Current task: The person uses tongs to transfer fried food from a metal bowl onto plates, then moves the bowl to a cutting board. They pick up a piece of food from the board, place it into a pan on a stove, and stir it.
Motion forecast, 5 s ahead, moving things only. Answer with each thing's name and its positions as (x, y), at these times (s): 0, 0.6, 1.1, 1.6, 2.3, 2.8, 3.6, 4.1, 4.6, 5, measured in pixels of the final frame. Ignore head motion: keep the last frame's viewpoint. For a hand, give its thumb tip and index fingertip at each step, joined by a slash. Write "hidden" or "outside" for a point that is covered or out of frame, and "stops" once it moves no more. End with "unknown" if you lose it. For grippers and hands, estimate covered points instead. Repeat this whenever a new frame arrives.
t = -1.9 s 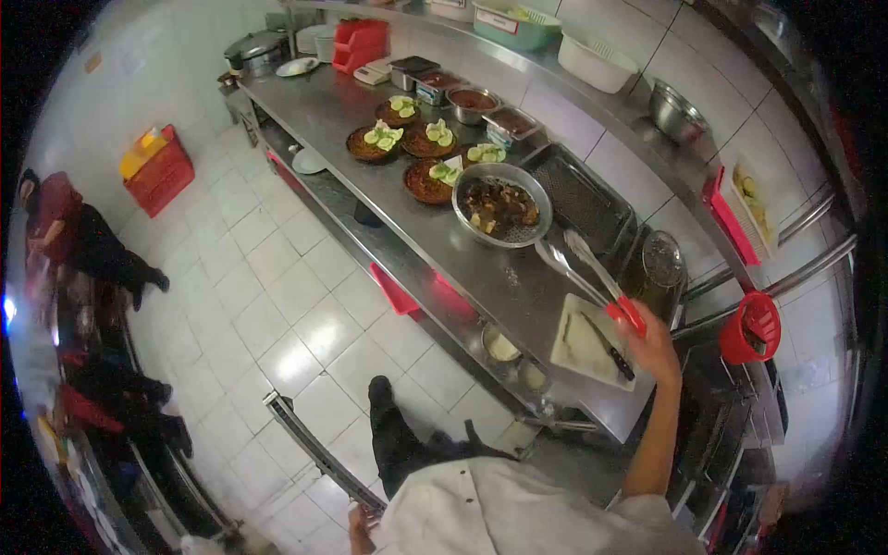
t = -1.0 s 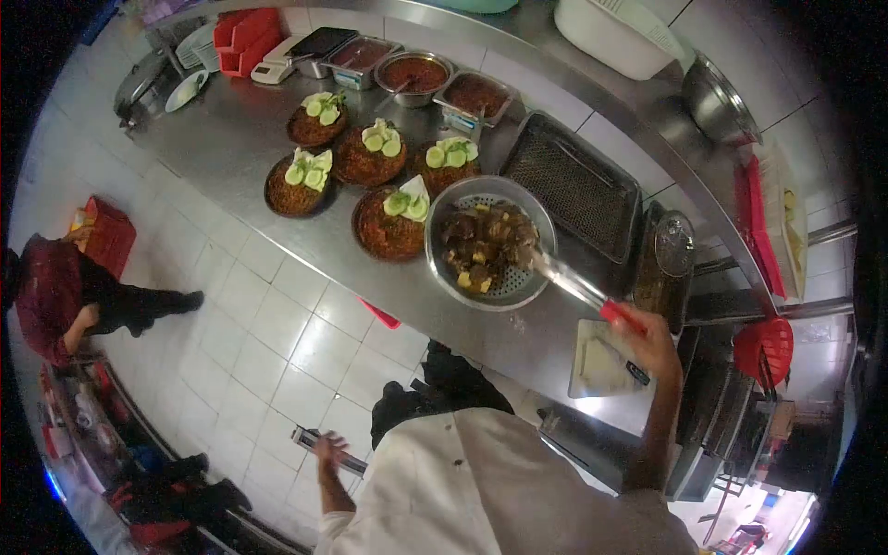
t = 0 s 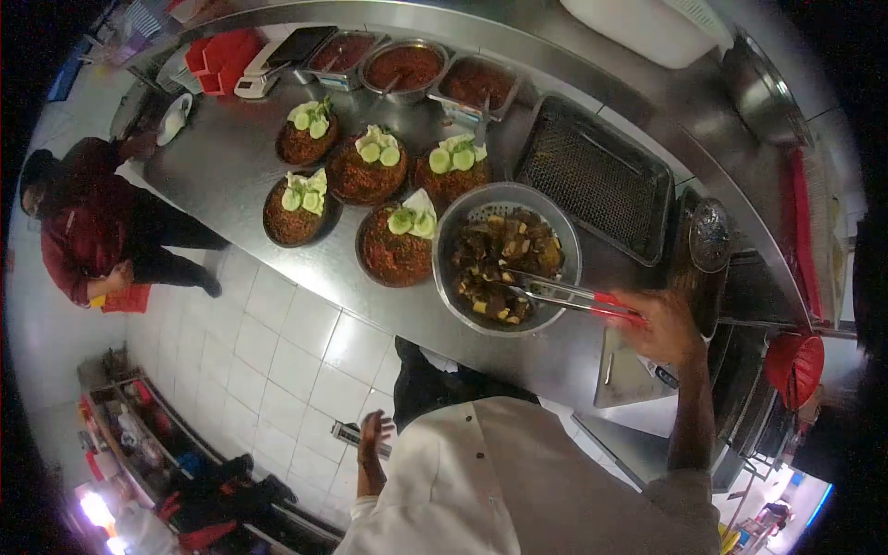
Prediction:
metal tongs with red handle: (572, 296) (570, 253) (560, 297) (565, 311) (490, 273) (400, 250) (574, 316) (607, 308) (465, 273) (559, 304)
fried rib piece: hidden hidden hidden (532, 277) (448, 235) (383, 235) stops
left hand: (377, 411)/(381, 412) (331, 393)/(338, 392) (334, 388)/(341, 388) (327, 383)/(335, 384) (330, 381)/(337, 383) (329, 405)/(337, 404) (326, 375)/(333, 375) (348, 396)/(357, 396) (344, 394)/(351, 393) (341, 413)/(349, 414)
right hand: (618, 328)/(621, 297) (605, 297)/(614, 268) (599, 342)/(605, 322) (611, 350)/(611, 343) (554, 321)/(554, 306) (436, 273)/(446, 256) (615, 349)/(619, 332) (662, 341)/(660, 331) (525, 312)/(530, 288) (593, 352)/(607, 322)

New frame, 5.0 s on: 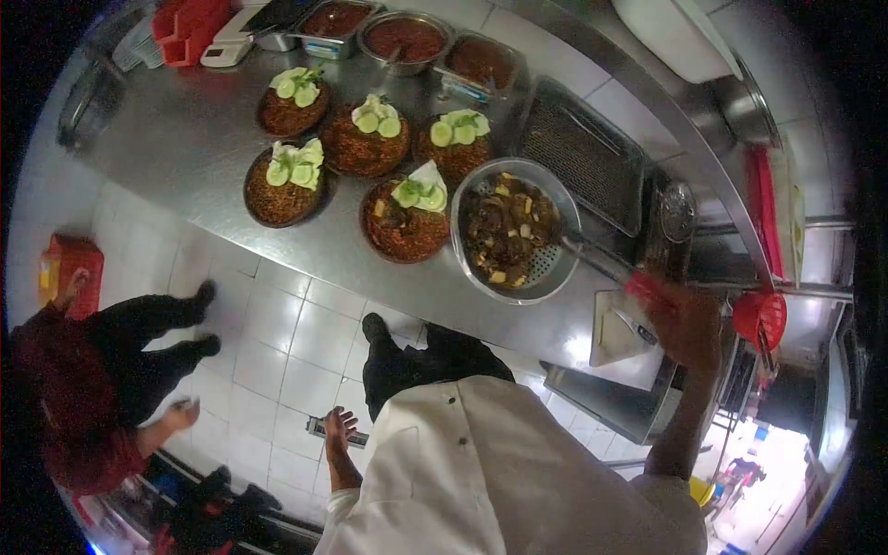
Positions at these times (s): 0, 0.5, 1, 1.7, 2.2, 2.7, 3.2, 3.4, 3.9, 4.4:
metal tongs with red handle: (610, 265) (583, 295) (598, 296) (612, 283) (579, 289) (503, 258) (436, 234) (432, 238) (591, 232) (595, 257)
fried rib piece: hidden hidden hidden hidden (510, 273) (426, 231) (418, 218) stops
left hand: (336, 408)/(342, 407) (321, 370)/(325, 368) (343, 392)/(347, 392) (342, 374)/(346, 376) (336, 372)/(340, 373) (322, 371)/(328, 370) (319, 384)/(326, 384) (321, 384)/(328, 384) (316, 380)/(322, 379) (331, 373)/(334, 371)
right hand: (647, 302)/(650, 278) (628, 329)/(631, 297) (638, 321)/(639, 293) (653, 313)/(655, 281) (621, 317)/(622, 291) (563, 298)/(568, 266) (489, 274)/(485, 243) (490, 287)/(480, 252) (624, 277)/(633, 243) (629, 291)/(635, 261)

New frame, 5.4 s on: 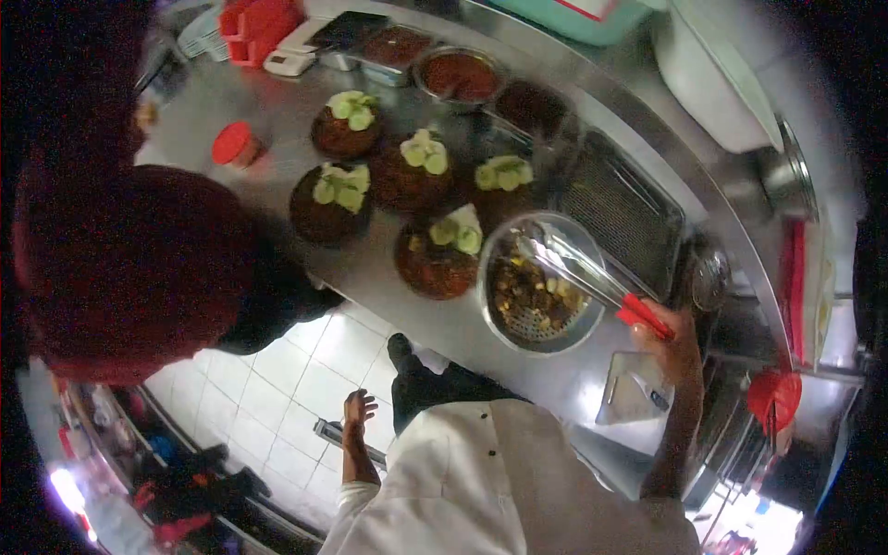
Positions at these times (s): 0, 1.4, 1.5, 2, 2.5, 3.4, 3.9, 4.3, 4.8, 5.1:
metal tongs with red handle: (594, 280) (551, 220) (556, 221) (540, 224) (628, 305) (611, 294) (562, 224) (551, 218) (645, 306) (624, 344)
perforated metal bowl: (541, 283) (542, 285) (542, 285) (543, 307) stops
fried rib piece: hidden (507, 187) (508, 188) (491, 198) (481, 196) stops
fried rib piece: hidden hidden hidden hidden hidden (552, 265) (510, 194) (502, 200) stops
left hand: (360, 392)/(366, 392) (483, 327)/(477, 319) (488, 320)/(482, 318) (477, 346)/(479, 347) (352, 412)/(359, 416) (348, 388)/(353, 389) (354, 384)/(360, 387) (350, 405)/(358, 406) (349, 385)/(356, 386) (354, 380)/(359, 383)
right hand: (639, 330)/(643, 306) (595, 259)/(596, 243) (596, 262)/(597, 245) (571, 255)/(579, 235) (657, 343)/(662, 313) (647, 328)/(649, 311) (597, 252)/(599, 242) (591, 242)/(594, 241) (679, 334)/(680, 315) (646, 382)/(658, 354)

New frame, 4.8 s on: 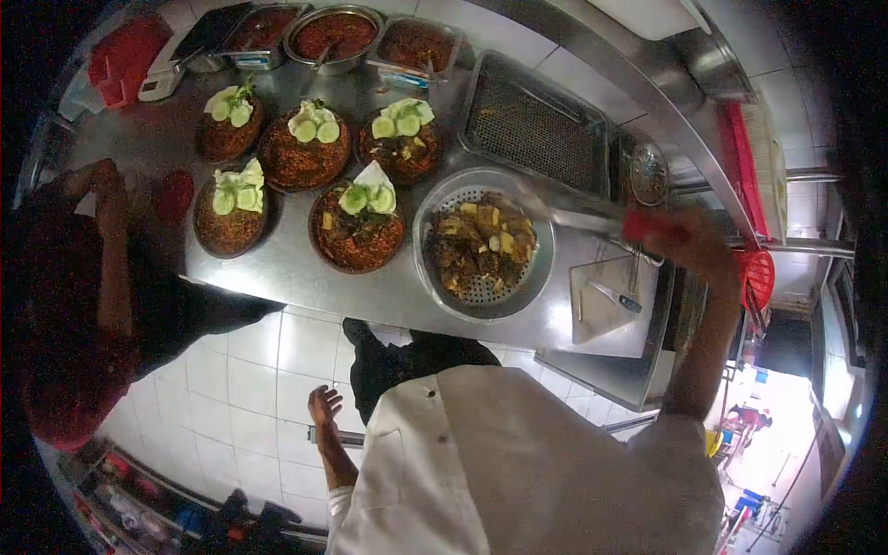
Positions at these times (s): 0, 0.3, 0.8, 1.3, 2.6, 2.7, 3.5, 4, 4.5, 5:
metal tongs with red handle: (597, 218) (585, 264) (583, 261) (274, 232) (563, 217) (555, 214) (542, 194) (537, 214) (558, 233) (563, 246)
fried rib piece: hidden (521, 249) (513, 248) (262, 213) (211, 225) stops
left hand: (319, 389)/(326, 386) (321, 382)/(328, 383) (316, 389)/(322, 387) (309, 398)/(317, 395) (305, 399)/(311, 397) (302, 390)/(309, 388) (355, 407)/(364, 405) (319, 389)/(326, 386) (337, 405)/(343, 404) (314, 385)/(321, 383)
right hand: (644, 240)/(638, 219) (622, 299)/(626, 265) (631, 301)/(635, 273) (326, 253)/(330, 197) (605, 252)/(608, 218) (601, 243)/(600, 212) (600, 191)/(596, 190) (601, 210)/(593, 203) (622, 247)/(612, 225) (617, 276)/(610, 254)

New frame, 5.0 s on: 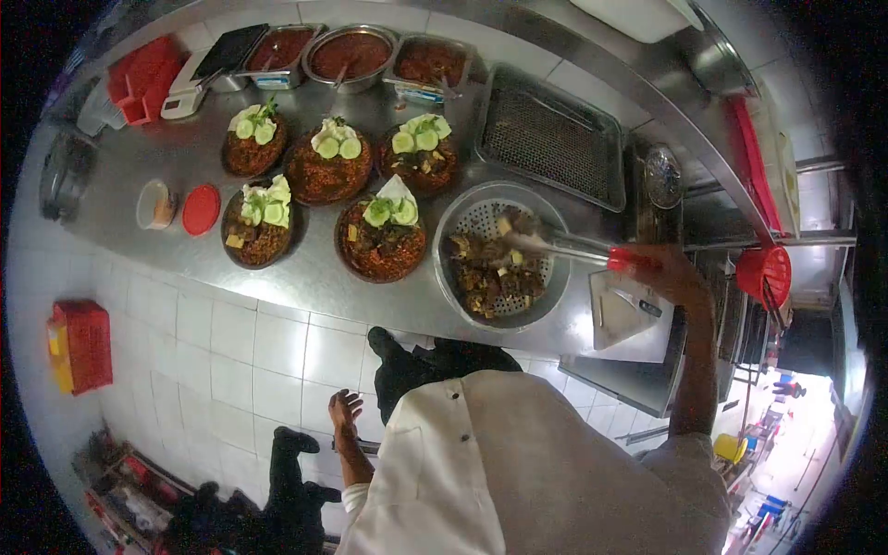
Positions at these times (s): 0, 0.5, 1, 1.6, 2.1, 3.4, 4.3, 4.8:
metal tongs with red handle: (576, 250) (597, 262) (602, 253) (332, 231) (281, 196) (539, 287) (563, 291) (573, 301)
fried rib piece: hidden (535, 233) (527, 216) (280, 235) (267, 239) stops
left hand: (339, 392)/(346, 390) (345, 390)/(351, 390) (345, 392)/(352, 394) (340, 414)/(347, 412) (346, 434)/(355, 431) (348, 404)/(355, 405) (346, 396)/(352, 397) (342, 399)/(349, 398)
right hand: (629, 276)/(622, 256) (640, 287)/(637, 276) (656, 287)/(650, 267) (390, 235)/(389, 216) (325, 194)/(328, 168) (585, 314)/(583, 286) (615, 303)/(609, 293) (625, 318)/(617, 297)

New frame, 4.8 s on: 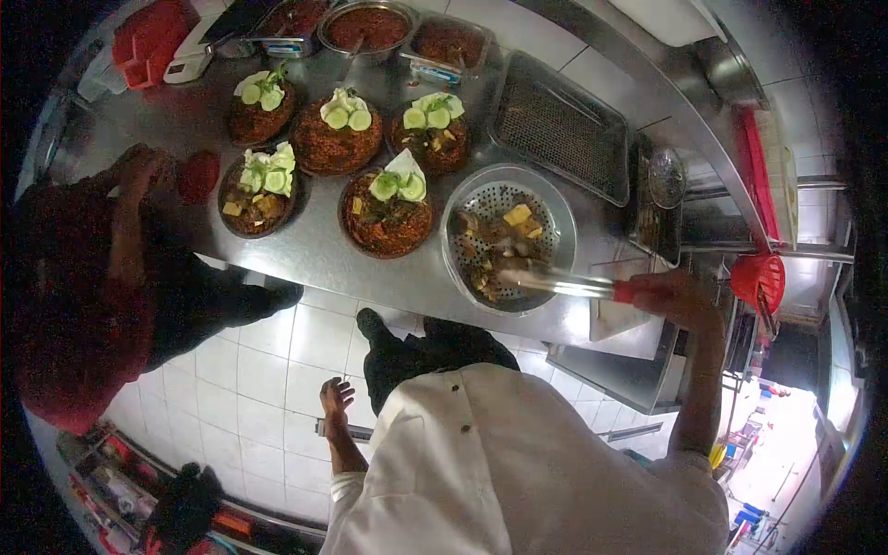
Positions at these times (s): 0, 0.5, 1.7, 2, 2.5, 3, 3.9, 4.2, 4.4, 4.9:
metal tongs with red handle: (583, 286) (551, 306) (392, 144) (335, 154) (578, 271) (564, 294) (560, 271) (428, 169) (367, 158) (552, 202)
fried rib piece: hidden (485, 281) (333, 125) (318, 142) stops
fried rib piece: hidden hidden hidden hidden hidden (501, 267) (471, 254) (335, 148) (302, 153) (322, 151)
left hand: (332, 379)/(339, 378) (334, 374)/(340, 374) (326, 400)/(333, 396) (340, 417)/(347, 413) (325, 389)/(333, 388) (320, 378)/(328, 377) (338, 385)/(345, 382) (340, 392)/(348, 390) (334, 410)/(341, 407) (329, 397)/(337, 393)
right hand: (634, 305)/(626, 285) (594, 334)/(596, 315) (454, 160)/(449, 144) (377, 167)/(379, 142) (618, 301)/(615, 262) (603, 322)/(609, 298) (614, 296)/(609, 273) (490, 196)/(487, 192) (412, 175)/(421, 171) (613, 241)/(607, 214)

